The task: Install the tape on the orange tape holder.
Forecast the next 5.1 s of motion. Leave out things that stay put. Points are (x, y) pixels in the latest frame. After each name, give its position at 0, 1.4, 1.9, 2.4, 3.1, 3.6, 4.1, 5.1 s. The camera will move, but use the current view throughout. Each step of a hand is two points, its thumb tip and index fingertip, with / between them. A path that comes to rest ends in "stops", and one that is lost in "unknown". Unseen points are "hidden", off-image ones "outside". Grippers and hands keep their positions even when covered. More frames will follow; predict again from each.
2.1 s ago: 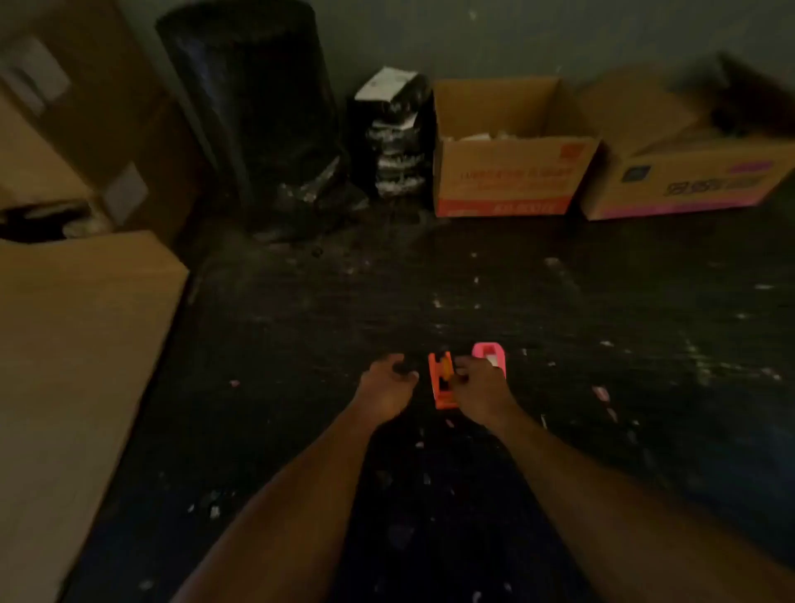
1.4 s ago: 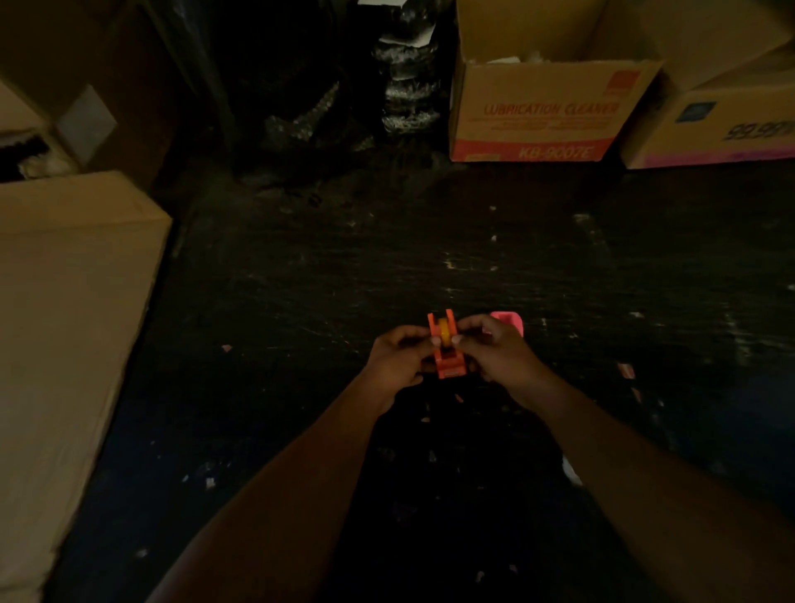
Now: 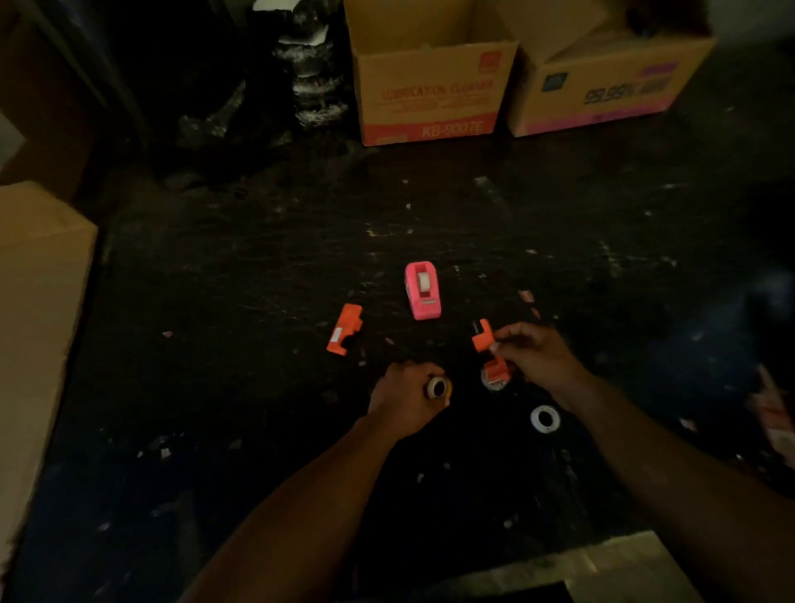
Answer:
orange tape holder body: (489, 352) (494, 346) (451, 333) (389, 318) (392, 314) (391, 323) (384, 312) (377, 311)
orange tape holder side piece: (344, 328) (344, 328) (344, 328) (344, 328) (344, 328) (344, 315) (357, 301) (352, 303)
yellowish tape roll: (437, 388) (450, 398) stops
clear tape roll: (494, 378) (468, 338) (434, 320) (371, 298) (383, 296) (383, 307) (376, 295) (370, 292)
left hand: (447, 402)/(446, 375) (480, 353)/(475, 330) (420, 316)/(429, 307) (380, 303)/(373, 290) (357, 287)/(357, 289) (362, 314)/(344, 308) (362, 298)/(358, 292) (354, 298)/(354, 294)
right hand: (493, 347)/(492, 339) (497, 344)/(496, 333) (451, 323)/(448, 315) (393, 311)/(386, 303) (396, 304)/(389, 297) (392, 316)/(391, 310) (387, 303)/(383, 297) (383, 302)/(375, 298)

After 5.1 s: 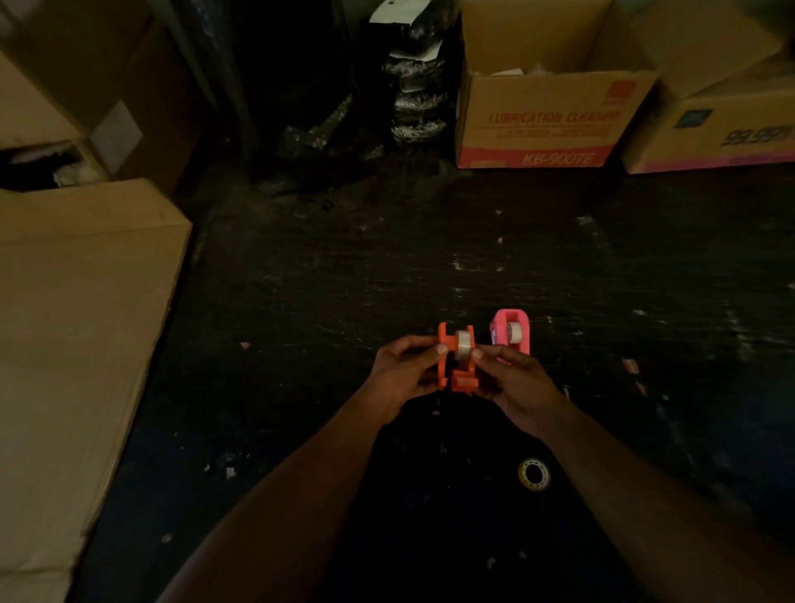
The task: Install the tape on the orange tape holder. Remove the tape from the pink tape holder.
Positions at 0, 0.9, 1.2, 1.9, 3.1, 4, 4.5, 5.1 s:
orange tape holder body: (466, 364) (448, 362) (448, 362) (446, 365) (451, 358) stops
clear tape roll: (463, 344) (443, 350) (444, 348) hidden (448, 347) stops
left hand: (444, 348)/(442, 341) (432, 355)/(435, 344) (435, 353)/(436, 334) (436, 353)/(434, 341) (439, 349)/(434, 321) (429, 349)/(424, 335) (432, 359)/(437, 345) (426, 335)/(431, 320)
right hand: (475, 356)/(464, 349) (452, 355)/(448, 351) (456, 370)/(444, 350) (451, 360)/(443, 346) (462, 388)/(459, 383) (478, 352)/(468, 339) (468, 354)/(455, 347) (515, 343)/(510, 329)

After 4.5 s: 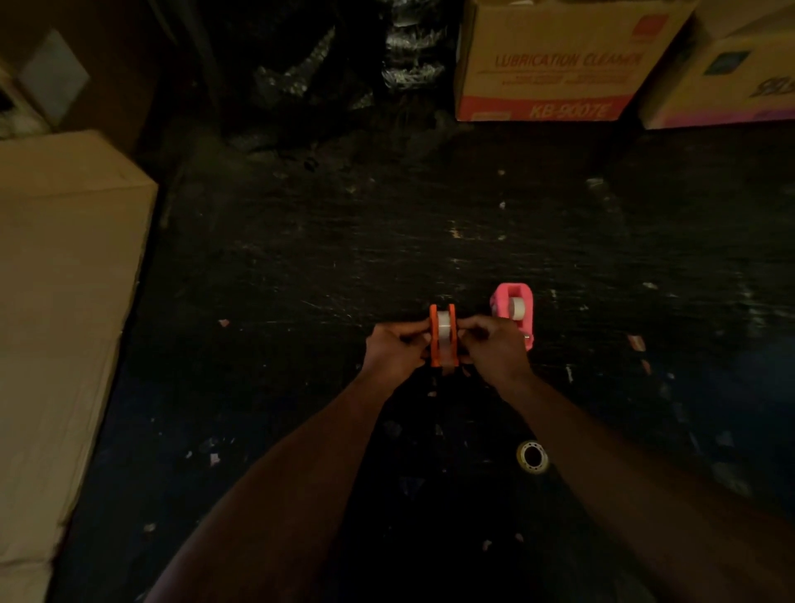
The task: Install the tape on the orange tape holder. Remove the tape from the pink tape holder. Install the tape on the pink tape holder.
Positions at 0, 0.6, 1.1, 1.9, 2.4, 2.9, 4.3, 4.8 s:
orange tape holder body: (448, 338) (449, 337) (444, 332) (436, 325) stops
clear tape roll with white core: (517, 308) (517, 308) (518, 309) (576, 356) (589, 470) stops
clear tape roll with white core: hidden (644, 506) (644, 506) (644, 506) (643, 504) (641, 501) (526, 308) (520, 306)
small tape spindle: hidden hidden hidden (566, 357) (555, 446) (585, 470) hidden hidden
left hand: (427, 337)/(434, 322) (422, 312)/(427, 296) (497, 303)/(501, 290) (571, 363)/(573, 356) (560, 451)/(550, 442) (588, 475)/(578, 466) (519, 317)/(522, 301) (507, 305)/(517, 308)
right hand: (467, 333)/(452, 324) (519, 322)/(514, 307) (514, 327)/(507, 297) (576, 381)/(570, 354) (581, 496)/(585, 450) (635, 525)/(640, 490) (530, 326)/(527, 297) (525, 310)/(514, 295)

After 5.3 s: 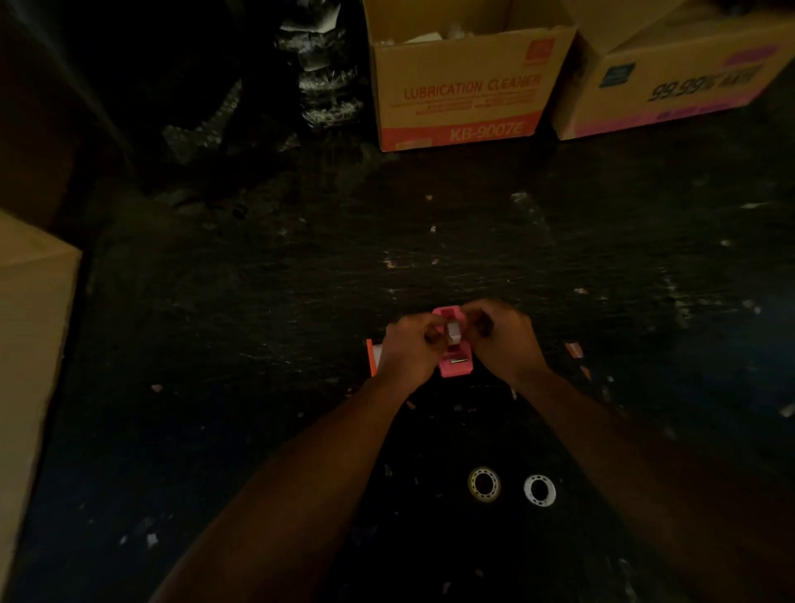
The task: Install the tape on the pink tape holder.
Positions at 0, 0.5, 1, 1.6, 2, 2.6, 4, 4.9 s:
pink tape holder: (453, 342) (453, 342) (455, 343) (452, 341) (452, 341) (452, 340) (440, 363) (439, 362)
clear tape roll with white core: (453, 332) (454, 332) (453, 333) (454, 333) (454, 333) (454, 332) (441, 354) (441, 352)
left hand: (444, 333)/(451, 331) (447, 330)/(444, 331) (450, 337)/(451, 318) (435, 339)/(448, 321) (436, 342)/(445, 313) (443, 355)/(435, 316) (402, 363)/(405, 338) (375, 382)/(372, 354)
right hand: (463, 330)/(459, 316) (458, 322)/(452, 324) (466, 331)/(460, 334) (470, 361)/(459, 357) (468, 372)/(464, 366) (475, 342)/(468, 330) (467, 377)/(467, 364) (456, 376)/(455, 352)

